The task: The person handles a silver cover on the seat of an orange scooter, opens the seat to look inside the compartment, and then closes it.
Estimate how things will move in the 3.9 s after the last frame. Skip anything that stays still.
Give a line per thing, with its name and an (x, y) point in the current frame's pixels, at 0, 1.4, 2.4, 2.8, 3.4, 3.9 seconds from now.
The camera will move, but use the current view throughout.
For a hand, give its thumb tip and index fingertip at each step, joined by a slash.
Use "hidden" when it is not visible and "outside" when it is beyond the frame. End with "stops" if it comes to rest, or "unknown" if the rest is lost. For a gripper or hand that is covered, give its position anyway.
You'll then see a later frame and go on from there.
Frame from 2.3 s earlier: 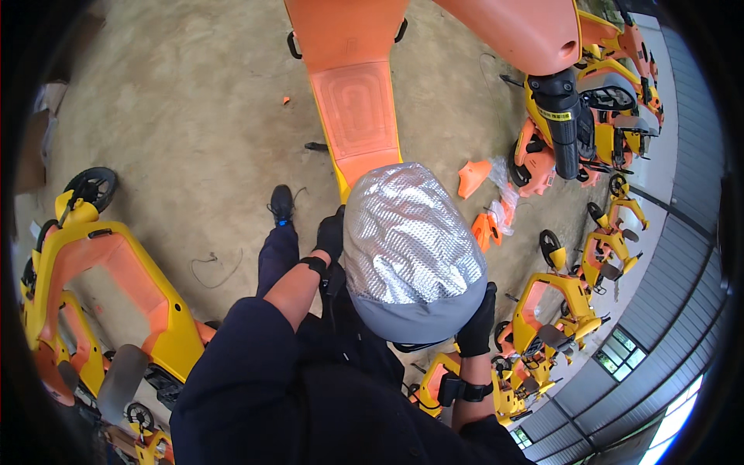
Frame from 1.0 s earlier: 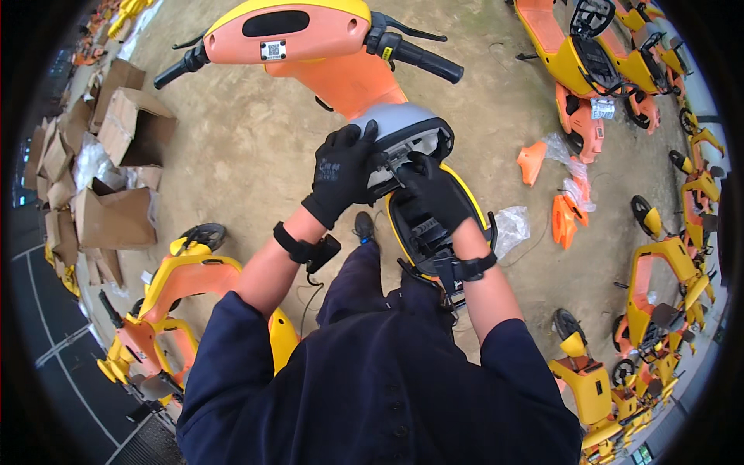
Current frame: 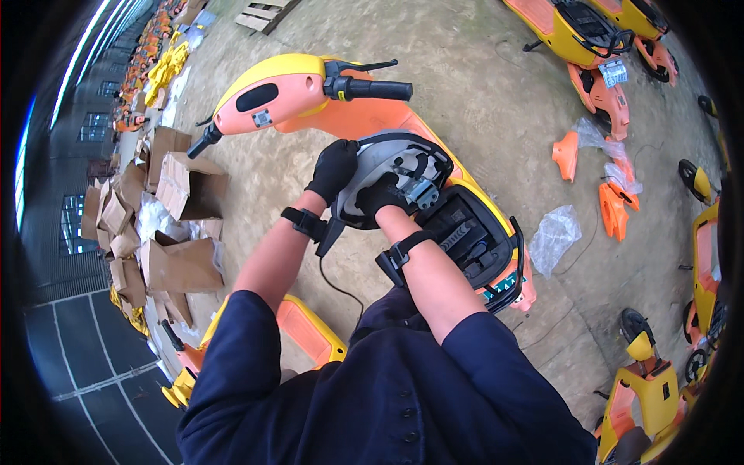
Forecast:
left hand: (358, 145)/(355, 150) (405, 155)/(401, 130) (410, 141)/(409, 139) (414, 157)/(414, 151) (414, 160)/(419, 138) (412, 155)/(423, 137)
right hand: (362, 191)/(390, 177) (418, 154)/(419, 143) (413, 143)/(409, 140) (433, 167)/(439, 164) (445, 181)/(448, 173) (432, 200)/(433, 201)

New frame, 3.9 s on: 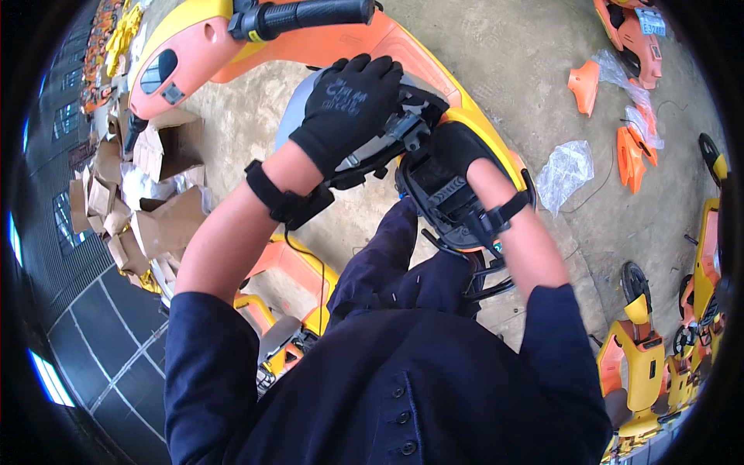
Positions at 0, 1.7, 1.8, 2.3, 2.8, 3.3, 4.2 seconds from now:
left hand: (384, 98)/(398, 72) (334, 108)/(332, 70) (333, 107)/(333, 69) (336, 115)/(334, 72) (318, 173)/(287, 177) (303, 174)/(311, 163) (281, 185)/(290, 177)
right hand: (421, 138)/(423, 138) (373, 154)/(367, 167) (376, 154)/(369, 168) (373, 166)/(360, 176) (344, 167)/(339, 181) (332, 163)/(328, 169) (335, 173)/(318, 179)

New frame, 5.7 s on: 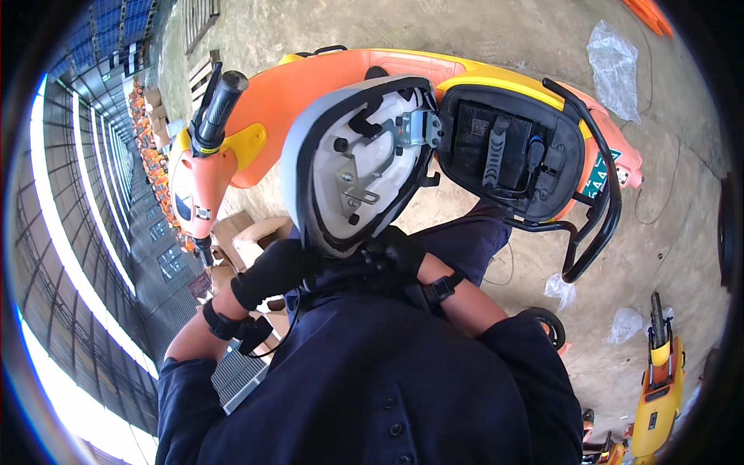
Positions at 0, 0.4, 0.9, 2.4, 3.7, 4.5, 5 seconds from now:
gray scooter seat with silver cover: (356, 160) (355, 159) (352, 156) (349, 143) (318, 155) (447, 169) (513, 147)
left hand: (314, 266)/(317, 264) (308, 251)/(306, 249) (319, 237)/(314, 235) (347, 227)/(348, 214) (324, 165)/(278, 145) (423, 334)/(461, 317) (417, 129)/(441, 131)
right hand: (366, 241)/(364, 250) (361, 230)/(361, 243) (352, 199)/(368, 182) (379, 164)/(383, 150) (313, 76)/(317, 110) (533, 155)/(530, 154) (604, 121)/(599, 135)

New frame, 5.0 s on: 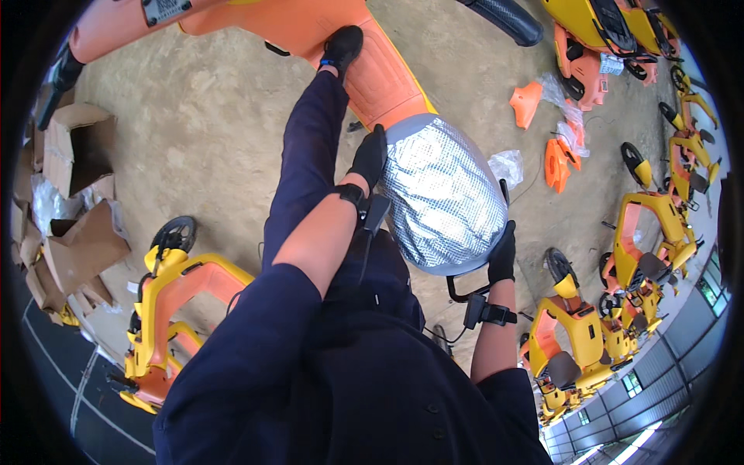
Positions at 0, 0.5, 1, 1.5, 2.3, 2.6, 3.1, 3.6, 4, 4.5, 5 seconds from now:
gray scooter seat with silver cover: (442, 194) (454, 193) (444, 193) (440, 197) (436, 185) (434, 176) (413, 106) (409, 85) (397, 82) (384, 91) (368, 99)
left hand: (378, 126)/(382, 138) (384, 144)/(401, 147) (389, 152)/(381, 142) (366, 149)/(390, 152) (382, 205)/(404, 202) (355, 198)/(387, 191) (424, 194)/(397, 142) (403, 118)/(382, 66) (392, 103)/(369, 50) (388, 97)/(384, 59) (340, 125)/(369, 67)
right hand: (514, 221)/(494, 221) (430, 151)/(444, 121) (466, 148)/(479, 135) (455, 142)/(466, 129) (504, 190)/(495, 184) (519, 189)/(512, 162) (498, 86)/(472, 95) (491, 201)/(504, 179) (480, 251)/(486, 238) (423, 167)/(419, 156) (346, 123)/(364, 99)

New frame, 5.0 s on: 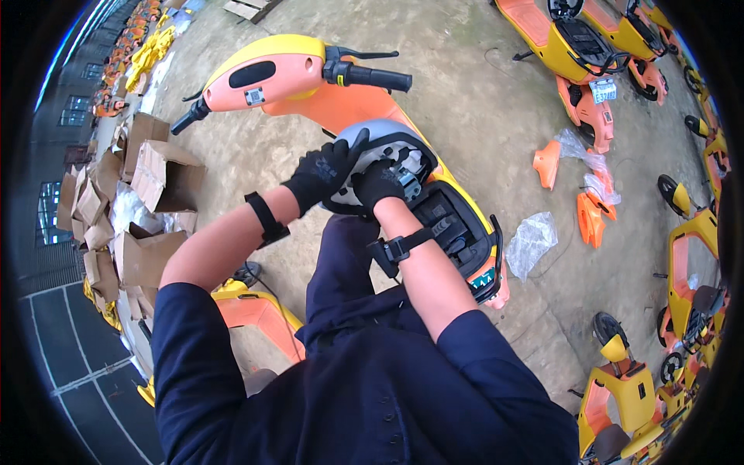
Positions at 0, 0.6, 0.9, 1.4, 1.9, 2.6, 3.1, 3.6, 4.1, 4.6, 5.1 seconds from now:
gray scooter seat with silver cover: (378, 165) (373, 166) (376, 170) (400, 207) (446, 233) (456, 237) (452, 238) (444, 229) (454, 240) (477, 231) (471, 230)
left hand: (345, 174)/(358, 138) (347, 184)/(336, 134) (343, 177)/(333, 138) (400, 259)/(413, 236) (381, 252)/(384, 255) (399, 196)/(398, 190) (405, 247)/(413, 243) (410, 198)/(396, 186) (419, 256)/(405, 250) (417, 257)/(425, 253) (414, 256)/(423, 245)
right hand: (356, 177)/(372, 164) (356, 180)/(370, 169) (379, 179)/(378, 177) (462, 186)/(441, 187) (495, 239)/(497, 235) (441, 167)/(447, 169) (447, 215)/(451, 184) (424, 264)/(414, 235) (477, 214)/(486, 190) (512, 203)/(510, 205) (502, 188)/(495, 194)

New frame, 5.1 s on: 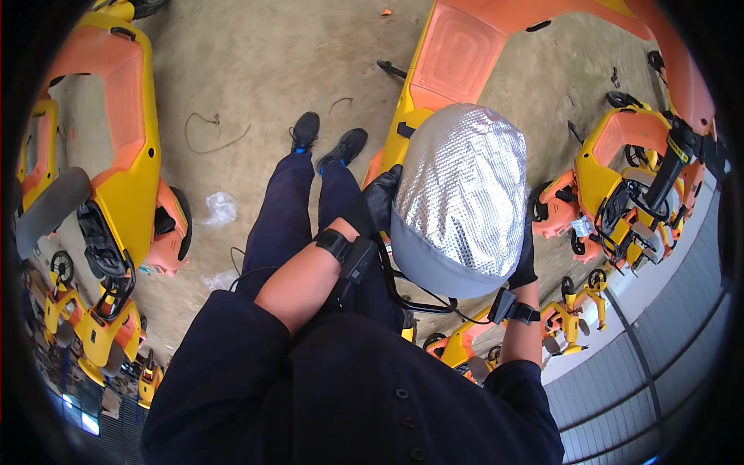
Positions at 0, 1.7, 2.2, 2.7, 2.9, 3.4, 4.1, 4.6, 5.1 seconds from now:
gray scooter seat with silver cover: (459, 200) (452, 193) (415, 180) (436, 191) (430, 193) stops
left hand: (400, 167)/(418, 168) (403, 146)/(423, 161) (376, 144)/(386, 148) (382, 143)/(394, 146) (374, 143)/(387, 150) (379, 122)/(388, 140) (401, 152)/(401, 142) (430, 102)/(430, 93) (456, 110)/(442, 114)
right hand: (526, 223)/(512, 212) (513, 206)/(500, 197) (490, 195)/(474, 201) (502, 203)/(481, 202) (481, 210)/(482, 197) (495, 200)/(473, 193) (488, 185)/(476, 183) (503, 207)/(493, 200) (407, 306)/(416, 293)

